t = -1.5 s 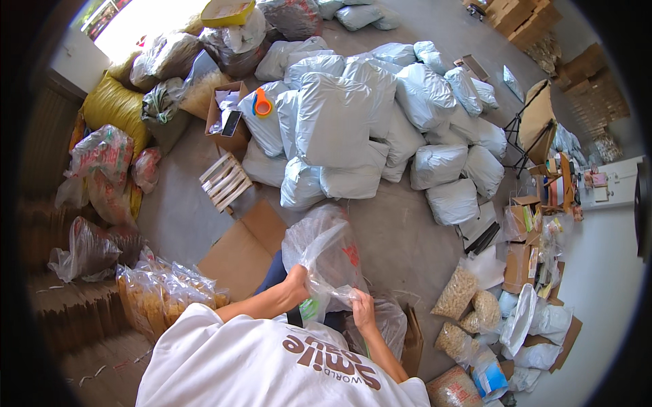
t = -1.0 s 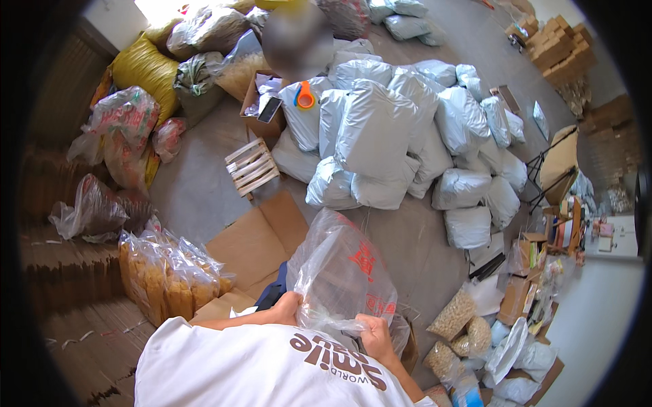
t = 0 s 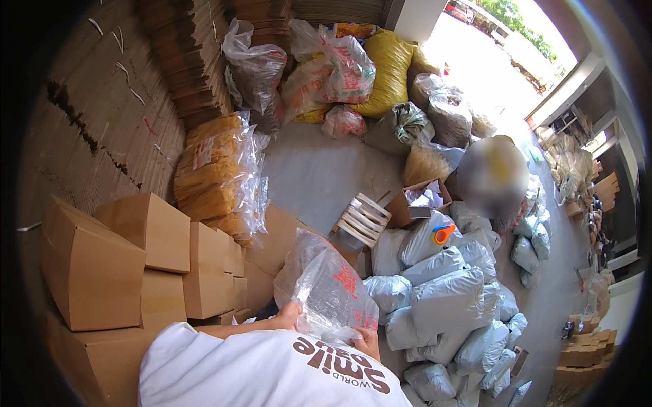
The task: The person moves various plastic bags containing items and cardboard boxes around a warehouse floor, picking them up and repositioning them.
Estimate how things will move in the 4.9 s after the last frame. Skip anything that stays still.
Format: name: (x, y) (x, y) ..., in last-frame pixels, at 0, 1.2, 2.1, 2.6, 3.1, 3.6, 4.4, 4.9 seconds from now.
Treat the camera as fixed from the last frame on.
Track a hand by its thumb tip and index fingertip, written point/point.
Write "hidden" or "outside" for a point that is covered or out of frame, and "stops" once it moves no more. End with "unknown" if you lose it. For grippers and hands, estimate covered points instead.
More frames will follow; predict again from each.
clear red-printed sack of dark goods with green tie: (326, 288) (302, 146) (330, 72) (322, 40) (304, 60) (306, 95) (310, 89) (311, 82)
empty yellow woven sack: (311, 114) (311, 114) (311, 114) (311, 114) (311, 114) (311, 114) (329, 76) (339, 53)
left hand: (302, 311)/(311, 312) (275, 180)/(284, 177) (314, 76)/(322, 78) (313, 37)/(317, 37) (300, 63)/(303, 65) (299, 98)/(299, 101) (302, 92)/(303, 95) (308, 86)/(310, 89)
right hand: (355, 337)/(349, 335) (330, 153)/(323, 154) (345, 78)/(343, 80) (334, 46)/(332, 48) (317, 62)/(317, 64) (321, 66)/(322, 61) (338, 53)/(339, 56) (363, 23)/(363, 25)

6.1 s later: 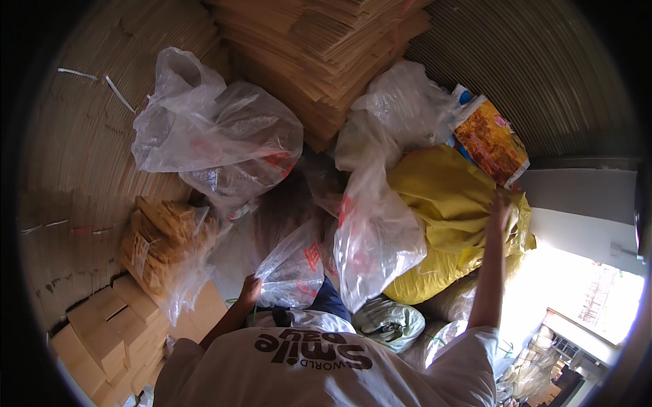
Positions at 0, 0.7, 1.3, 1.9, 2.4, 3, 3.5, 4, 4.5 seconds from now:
clear red-printed sack of dark goods with green tie: (280, 249) (278, 250) (274, 249) (284, 243) (318, 236) (304, 185) (299, 202) stops
empty clear plastic bag with red characters: (367, 219) (367, 219) (363, 201) (372, 212) (403, 234) (392, 231) (419, 246) (524, 291) (504, 289)
left hand: (262, 279)/(263, 283) (257, 289)/(261, 291) (250, 293)/(251, 292) (279, 284)/(279, 278) (314, 271)/(317, 264) (282, 167)/(281, 141) (241, 251)/(234, 228) (259, 259)/(253, 236) (239, 261)/(233, 242)
right hand: (499, 195)/(502, 192) (312, 217)/(312, 208) (328, 224)/(333, 217) (424, 256)/(419, 259) (448, 310)/(444, 307) (428, 293)/(423, 292) (498, 302)/(493, 291) outside outside/(528, 406)

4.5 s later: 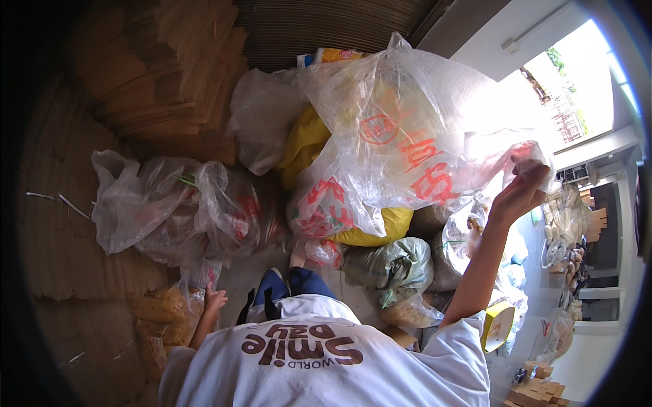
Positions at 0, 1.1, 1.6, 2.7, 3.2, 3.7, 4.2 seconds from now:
empty clear plastic bag with red characters: (413, 132) (388, 236) (424, 226) (427, 224) (400, 178) (361, 216) (343, 220)
clear plastic bag with red and green print: (331, 207) (331, 207) (331, 207) (328, 187) (323, 207) (322, 207) (320, 212)
left hand: (224, 291)/(212, 281) (355, 279)/(371, 275) (342, 236)/(345, 220) (328, 220)/(327, 219) (325, 249)/(322, 247) (350, 236)/(346, 238) (342, 247)/(339, 255)
right hand: (544, 169)/(531, 166) (380, 281)/(399, 267) (441, 263)/(443, 259) (473, 238)/(476, 228) (445, 163)/(446, 154) (343, 198)/(338, 195) (324, 185)/(330, 178)

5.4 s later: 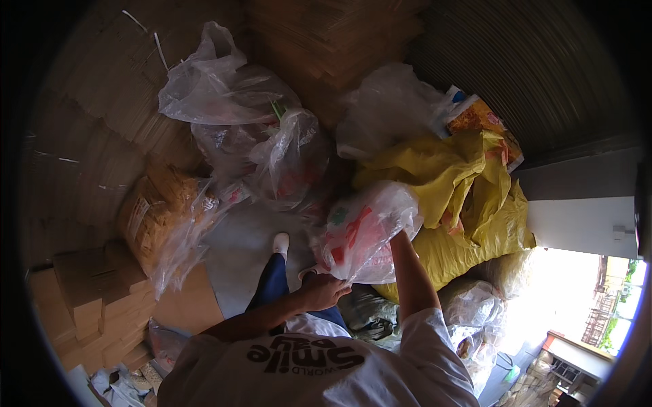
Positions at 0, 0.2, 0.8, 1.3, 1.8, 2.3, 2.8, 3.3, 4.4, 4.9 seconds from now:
clear plastic bag with red and green print: (365, 236) (366, 230) (368, 220) (377, 231) (376, 222) (387, 228) (383, 229) (377, 230) hidden hidden
left hand: (350, 290)/(344, 288) (351, 282)/(350, 292) (353, 275)/(350, 278) (365, 288)/(360, 299) (361, 265)/(360, 271) (378, 282)/(380, 280) (263, 284)/(263, 281) (227, 303)/(227, 298) (282, 390)/(284, 388) (240, 393)/(241, 389)
right hand: (378, 206)/(381, 199) (378, 210)/(385, 202) (340, 245)/(340, 228) (362, 233)/(371, 220) (362, 253)/(382, 234) (355, 253)/(354, 241) (397, 279)/(399, 271) (368, 328)/(367, 324) (234, 268)/(235, 265) (175, 296)/(178, 292)

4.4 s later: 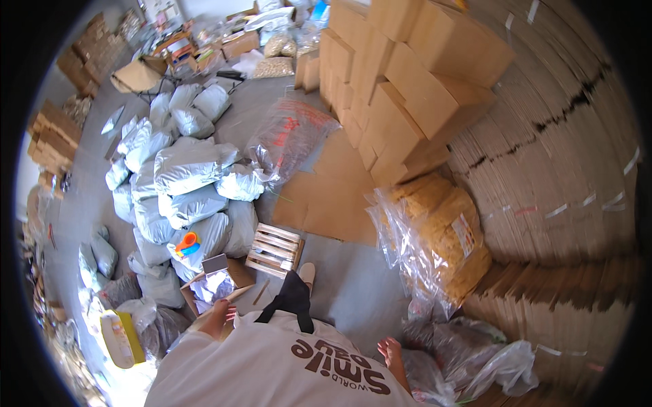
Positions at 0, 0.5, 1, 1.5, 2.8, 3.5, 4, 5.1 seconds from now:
clear red-printed sack of dark goods with green tie: (288, 139) (288, 139) (288, 139) (288, 139) (284, 142) (291, 134) (293, 125) (288, 122)
left hand: (230, 300)/(229, 298) (240, 246)/(242, 246) (268, 253)/(270, 255) (260, 226)/(263, 229) (255, 168)/(254, 168) (275, 162)/(278, 164) (273, 131)/(277, 130) (255, 122)/(255, 126)
right hand: (386, 339)/(386, 336) (391, 260)/(390, 259) (379, 167)/(377, 169) (328, 146)/(329, 149) (285, 184)/(286, 187) (315, 154)/(313, 152) (330, 116)/(329, 117) (307, 122)/(307, 109)

